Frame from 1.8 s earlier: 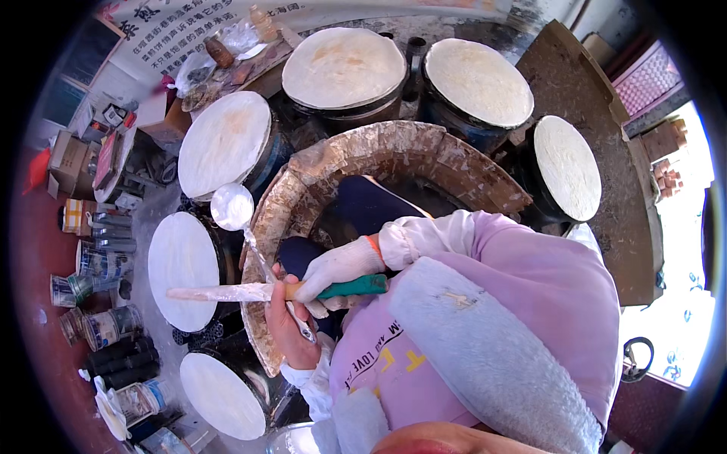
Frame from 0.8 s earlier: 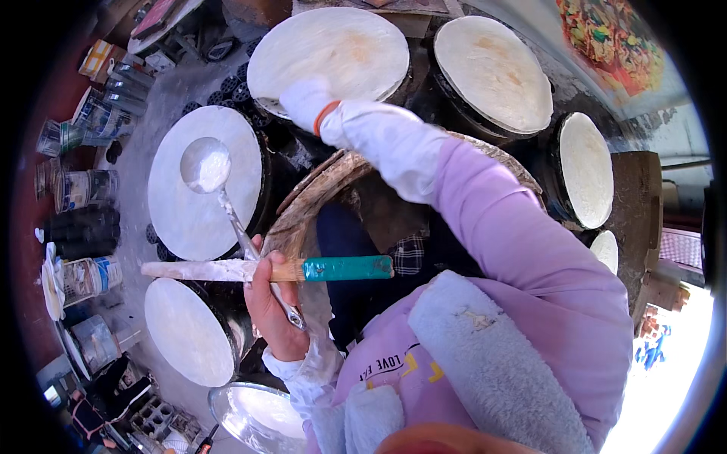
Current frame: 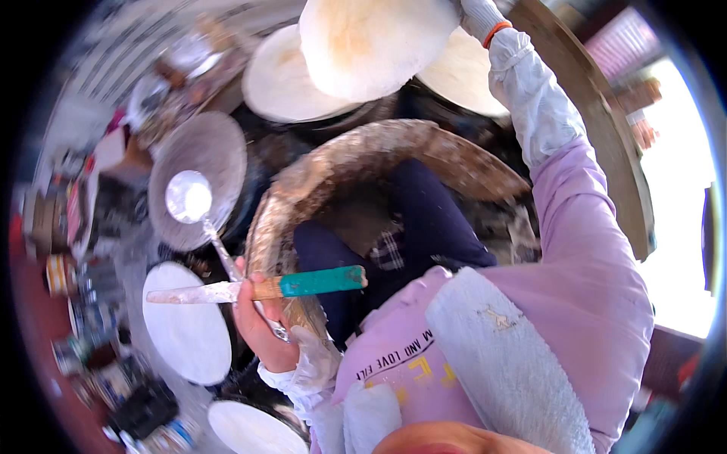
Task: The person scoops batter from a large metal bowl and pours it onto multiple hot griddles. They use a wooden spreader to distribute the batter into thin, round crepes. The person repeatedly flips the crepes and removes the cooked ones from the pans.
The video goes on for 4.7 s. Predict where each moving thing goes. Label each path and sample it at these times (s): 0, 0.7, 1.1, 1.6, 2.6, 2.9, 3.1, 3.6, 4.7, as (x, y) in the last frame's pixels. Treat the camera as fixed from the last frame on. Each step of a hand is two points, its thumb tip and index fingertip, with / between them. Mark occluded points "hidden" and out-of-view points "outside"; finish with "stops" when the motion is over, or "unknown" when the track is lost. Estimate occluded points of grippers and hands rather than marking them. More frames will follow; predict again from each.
metal ladle: (216, 241) (392, 135) (466, 131) (363, 139) (230, 222) (302, 175) (346, 155) (374, 155) outside
wooden spreader with green handle: (257, 289) (378, 233) (454, 211) (377, 225) (269, 291) (321, 254) (340, 237) (363, 247) outside
cooked round crepe: (373, 40) (592, 257) (579, 254) (591, 258) (591, 258) (591, 258) (591, 258) hidden hidden
cooked round crepe: (298, 77) (298, 77) (298, 77) (298, 77) (354, 45) (602, 206) (660, 280) (597, 264) hidden
left hand: (246, 286)/(240, 262) (381, 226)/(364, 184) (463, 205)/(448, 165) (367, 212)/(365, 183) (254, 288)/(258, 257) (301, 240)/(311, 211) (337, 241)/(338, 206) (357, 238)/(361, 205) outside/(312, 453)
right hand: outside (604, 302)/(603, 300) (579, 294)/(576, 298) (558, 234)/(560, 231) (462, 40)/(454, 43) (645, 240)/(641, 237) (667, 285)/(668, 278) (575, 290)/(579, 284) (334, 440)/(301, 437)

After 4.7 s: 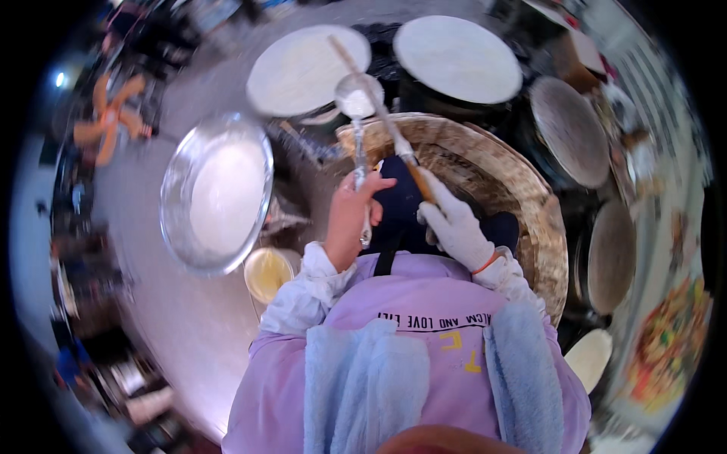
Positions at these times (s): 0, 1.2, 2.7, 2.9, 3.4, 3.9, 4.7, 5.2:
metal ladle: (359, 142) (201, 190) (247, 207) (190, 179) (182, 220) (240, 159) (601, 140) (618, 83)
wooden spreader with green handle: (398, 138) (241, 166) (237, 203) (204, 191) (233, 175) (375, 115) (607, 198) (583, 185)
left hand: (376, 173)/(376, 169) (205, 209)/(212, 202) (262, 211)/(271, 207) (220, 195)/(225, 186) (181, 237)/(190, 225) (224, 197)/(243, 185) (594, 143)/(590, 147) (585, 98)/(592, 82)
right hand: (424, 213)/(421, 176) (259, 170)/(249, 166) (238, 202)/(239, 205) (205, 207)/(199, 195) (268, 178)/(244, 174) (401, 171)/(393, 132) (597, 210)/(601, 201) (572, 185)/(578, 184)

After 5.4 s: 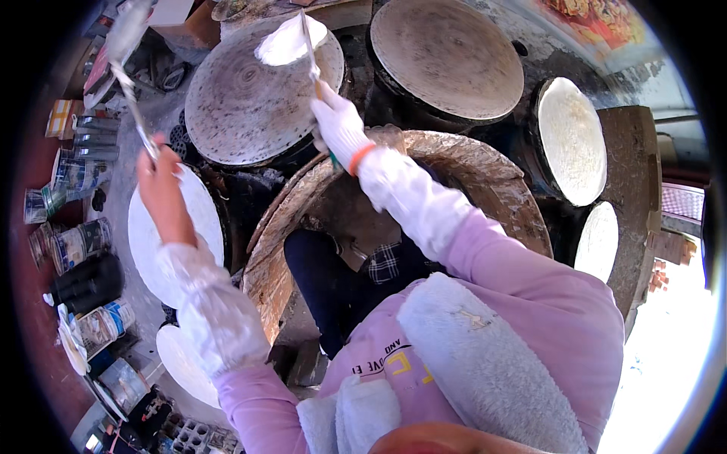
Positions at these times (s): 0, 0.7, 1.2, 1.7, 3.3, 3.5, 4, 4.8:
metal ladle: (128, 91) (286, 257) (287, 252) (287, 250) (280, 276) (280, 273) (279, 270) (267, 281)
wooden spreader with green handle: (317, 85) (338, 82) (299, 69) (326, 41) (267, 58) (255, 92) (314, 119) (217, 160)
left hand: (166, 148)/(164, 145) (310, 293)/(311, 289) (311, 287)/(313, 282) (311, 288)/(313, 282) (310, 305)/(311, 300) (311, 303)/(312, 298) (310, 297)/(311, 291) (301, 304)/(305, 296)
right hand: (310, 104)/(313, 86) (341, 110)/(344, 93) (302, 88)/(304, 74) (323, 58)/(323, 49) (293, 74)/(279, 64) (283, 90)/(265, 84) (349, 126)/(337, 118) (231, 181)/(226, 167)

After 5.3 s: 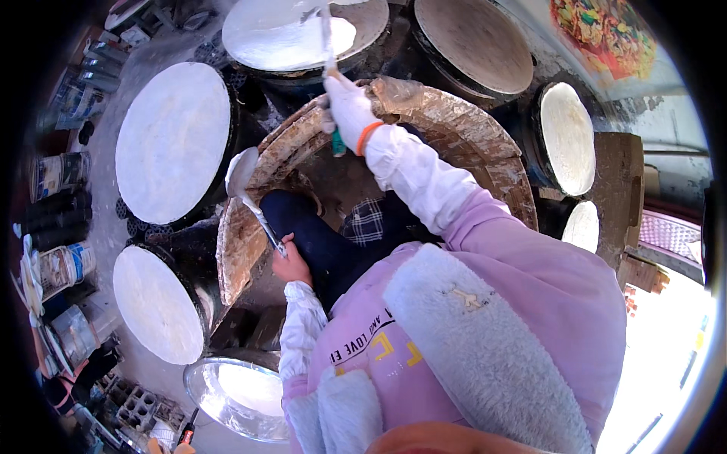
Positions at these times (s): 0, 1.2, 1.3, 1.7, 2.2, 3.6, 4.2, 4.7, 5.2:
metal ladle: (257, 211) (282, 167) (286, 165) (287, 169) (282, 173) (272, 50) (264, 35) (240, 134) (477, 63)
wooden spreader with green handle: (331, 65) (384, 83) (400, 58) (399, 55) (383, 31) (400, 39) (348, 41) (330, 115) (543, 135)
left hand: (286, 241)/(291, 234) (303, 209)/(305, 209) (303, 212)/(304, 211) (306, 208)/(308, 207) (303, 212)/(305, 211) (282, 63)/(288, 66) (249, 58)/(272, 47) (234, 156)/(255, 141) (464, 70)/(475, 79)
right hand: (318, 88)/(313, 83) (403, 97)/(390, 82) (409, 77)/(397, 62) (415, 71)/(406, 55) (386, 45)/(387, 32) (407, 66)/(403, 52) (349, 66)/(346, 49) (363, 126)/(354, 104) (535, 171)/(540, 148)

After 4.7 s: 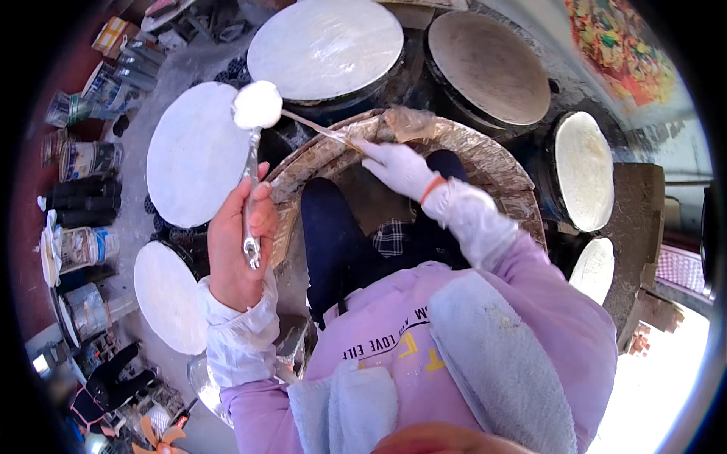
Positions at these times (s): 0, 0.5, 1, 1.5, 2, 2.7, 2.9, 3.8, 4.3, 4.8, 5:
metal ladle: (252, 159) (472, 96) (514, 62) outside (363, 156) (365, 157) (366, 159) (362, 160) (359, 164) (352, 168) (347, 175)
wooden spreader with green handle: (344, 141) (553, 167) (550, 139) (526, 104) (541, 136) (531, 98) (497, 59) (508, 61) (500, 56) (489, 61) (498, 98)
left hand: (246, 177)/(264, 165) (456, 103)/(472, 111) (498, 85)/(502, 67) (456, 29)/(448, 27) (359, 199)/(355, 209) (357, 197)/(361, 196) (356, 196)/(361, 195) (355, 200)/(358, 200) (352, 203)/(354, 201) (349, 207)/(352, 206) (348, 210)/(350, 209)
right hand: (375, 152)/(367, 131) (542, 204)/(550, 181) (547, 149)/(549, 136) (514, 115)/(517, 106) (530, 153)/(541, 146) (524, 111)/(528, 107) (492, 79)/(493, 77) (514, 80)/(511, 72) (509, 75)/(504, 62) (506, 83)/(498, 69) (518, 118)/(514, 103)

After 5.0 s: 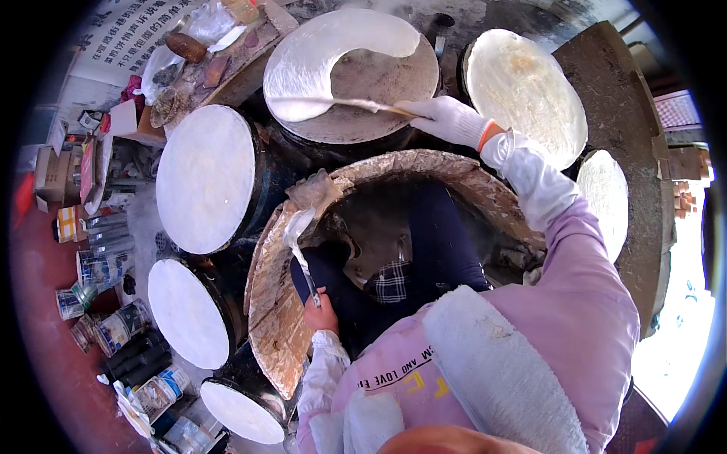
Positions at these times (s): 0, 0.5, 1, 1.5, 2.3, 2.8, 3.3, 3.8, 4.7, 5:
metal ladle: (303, 263) (301, 253) (288, 267) (288, 264) (305, 235) (314, 230) (317, 229) (312, 226) (287, 227) (281, 230)
wooden spreader with green handle: (377, 107) (352, 131) (316, 150) (371, 144) (406, 160) (453, 142) (448, 85) (442, 58) (430, 72) (427, 94)
left hand: (322, 293)/(324, 289) (320, 287)/(323, 282) (310, 294)/(314, 289) (311, 294)/(315, 288) (324, 272)/(326, 269) (332, 267)/(331, 265) (332, 265)/(334, 262) (328, 267)/(330, 264) (318, 281)/(330, 280) (278, 271)/(299, 256)
right hand: (411, 113)/(398, 97) (364, 159)/(361, 139) (316, 176)/(318, 158) (360, 157)/(356, 161) (421, 197)/(419, 173) (469, 172)/(460, 150) (463, 112)/(460, 94) (439, 80)/(439, 77) (425, 96)/(423, 89) (427, 127)/(424, 103)

